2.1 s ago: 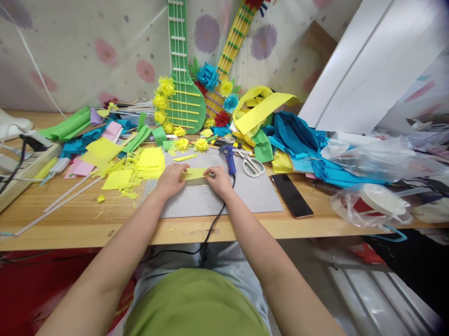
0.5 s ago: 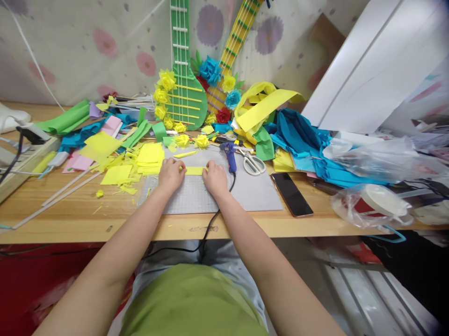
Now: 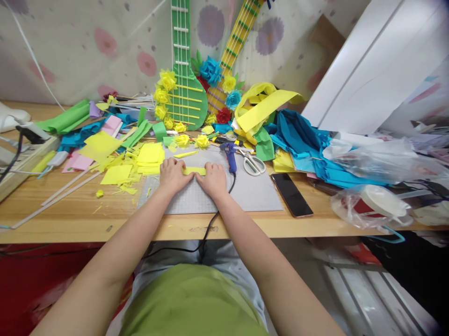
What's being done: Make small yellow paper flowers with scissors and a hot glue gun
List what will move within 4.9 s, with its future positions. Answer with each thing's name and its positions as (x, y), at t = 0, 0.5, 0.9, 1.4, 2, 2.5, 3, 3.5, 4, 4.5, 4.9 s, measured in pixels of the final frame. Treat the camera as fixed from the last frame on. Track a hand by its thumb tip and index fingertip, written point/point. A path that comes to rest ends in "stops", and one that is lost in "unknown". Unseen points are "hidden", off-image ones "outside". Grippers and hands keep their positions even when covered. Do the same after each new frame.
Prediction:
left hand: (193, 173)/(185, 169) (193, 174)/(183, 169) (193, 173)/(183, 169) (185, 173)/(183, 169) (188, 174)/(183, 170) (191, 177)/(193, 174) (187, 175)/(190, 171) (187, 173)/(188, 172) (187, 179)/(187, 178) stops
right hand: (197, 173)/(206, 169) (212, 171)/(209, 165) (197, 171)/(204, 163) (209, 173)/(205, 164) (203, 174)/(201, 164) (203, 173)/(197, 172) (206, 175)/(198, 174) (198, 178)/(196, 178) (196, 183)/(194, 182) (196, 178)/(198, 180) (196, 178)/(198, 180)

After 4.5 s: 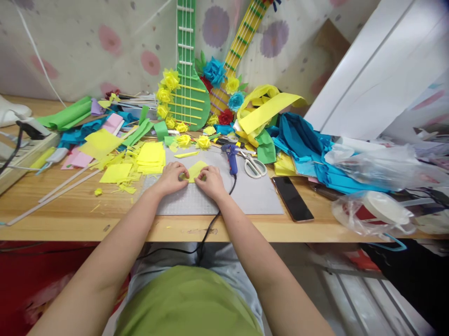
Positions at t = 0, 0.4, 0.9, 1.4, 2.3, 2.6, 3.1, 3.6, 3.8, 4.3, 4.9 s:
small yellow paper square: (196, 171) (196, 170) (196, 169) (196, 170) (194, 172) (196, 168) (190, 164) stops
left hand: (186, 181)/(187, 178) (186, 180)/(187, 178) (190, 178)/(188, 178) (192, 179)/(187, 178) (177, 177)/(186, 172) (183, 178)/(191, 172) (195, 179)/(194, 171) (191, 176)/(195, 174) (193, 176)/(195, 176) (192, 174)/(191, 176) (192, 175)/(188, 177)
right hand: (197, 179)/(198, 181) (197, 178)/(199, 181) (196, 178)/(199, 181) (203, 178)/(199, 173) (198, 178)/(198, 171) (209, 172)/(208, 169) (207, 178)/(202, 171) (207, 178)/(202, 169) (206, 180)/(199, 169) (198, 176)/(199, 170) (201, 175)/(200, 167)

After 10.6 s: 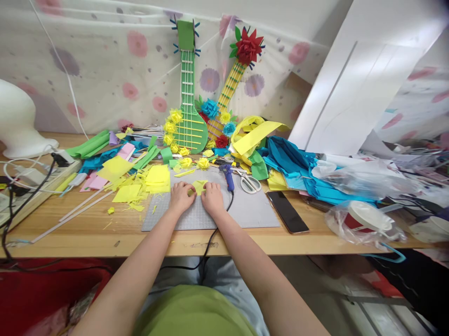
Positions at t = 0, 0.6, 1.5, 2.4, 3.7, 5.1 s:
small yellow paper square: (197, 188) (191, 185) (192, 187) (191, 187) (195, 179) (198, 180)
right hand: (205, 192)/(204, 189) (203, 195)/(197, 189) (206, 198)/(197, 191) (203, 196)/(197, 191) (210, 185)/(206, 179) (205, 188)/(203, 184)

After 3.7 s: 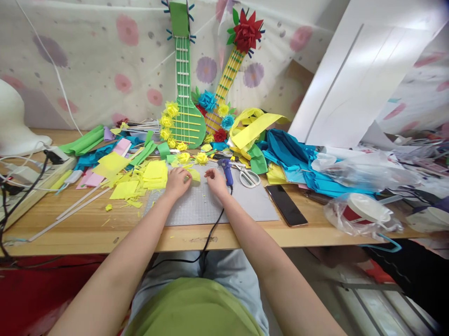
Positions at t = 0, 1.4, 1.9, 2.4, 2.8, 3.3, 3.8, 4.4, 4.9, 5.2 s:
right hand: (209, 180)/(205, 175) (204, 184)/(202, 180) (204, 184)/(202, 180) (203, 184)/(202, 180) (203, 183)/(201, 180) (206, 185)/(202, 179) (204, 186)/(198, 181) (206, 186)/(201, 179) (205, 186)/(204, 182) (205, 184)/(204, 181)

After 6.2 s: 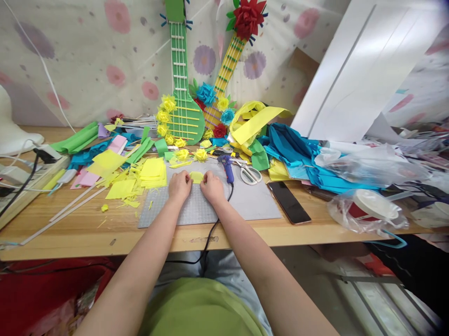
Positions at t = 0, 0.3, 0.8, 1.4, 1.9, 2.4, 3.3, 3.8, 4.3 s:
left hand: (191, 180)/(190, 180) (191, 180)/(191, 180) (194, 181)/(192, 180) (183, 181)/(187, 177) (196, 174)/(196, 169) (189, 172)/(189, 167) (190, 182)/(195, 176) (189, 184)/(191, 177) (191, 183)/(190, 175)

